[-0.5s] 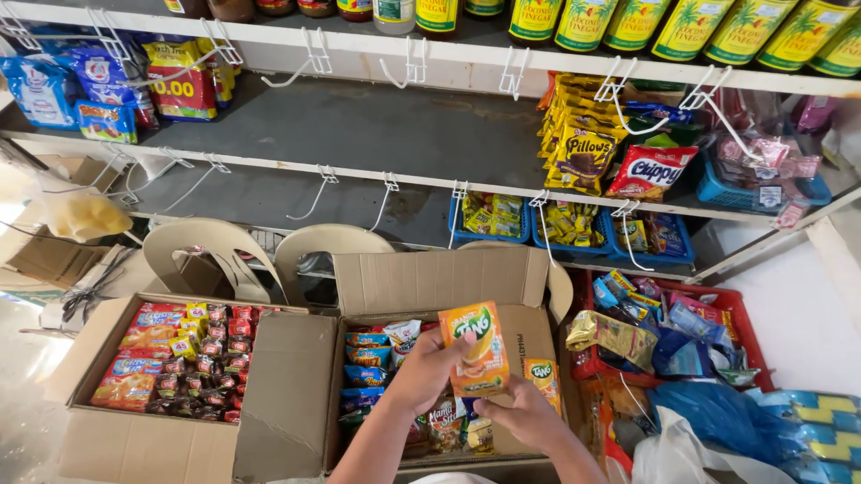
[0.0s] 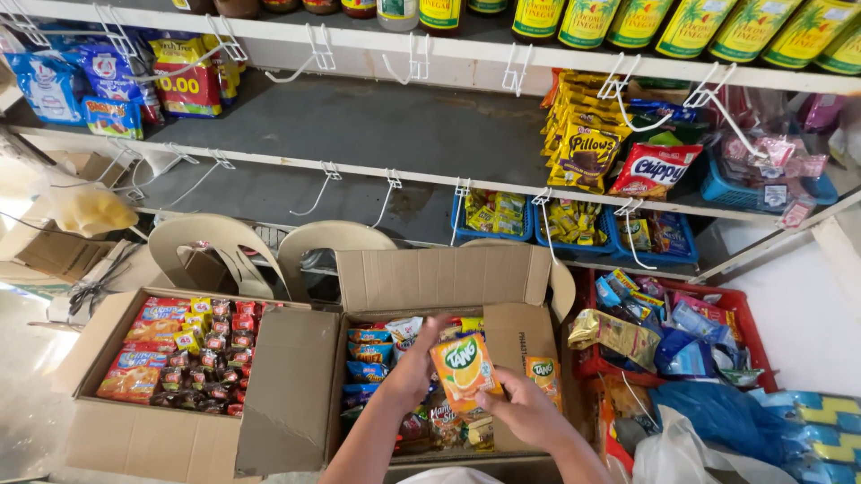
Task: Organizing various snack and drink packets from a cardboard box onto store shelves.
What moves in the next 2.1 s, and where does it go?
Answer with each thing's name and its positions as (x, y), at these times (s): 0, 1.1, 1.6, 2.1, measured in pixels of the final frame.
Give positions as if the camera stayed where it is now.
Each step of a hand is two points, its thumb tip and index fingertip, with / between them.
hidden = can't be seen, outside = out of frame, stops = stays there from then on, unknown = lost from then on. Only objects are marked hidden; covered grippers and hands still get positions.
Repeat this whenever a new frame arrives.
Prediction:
strip of orange Tang sachets: (465, 370) (478, 355) (479, 360) (471, 361)
left hand: (437, 322)/(449, 321) (468, 335)/(469, 334) (466, 333)/(472, 336) (453, 339)/(459, 346)
right hand: (476, 394)/(467, 375) (493, 349)/(487, 347) (496, 347)/(491, 349) (489, 346)/(479, 350)

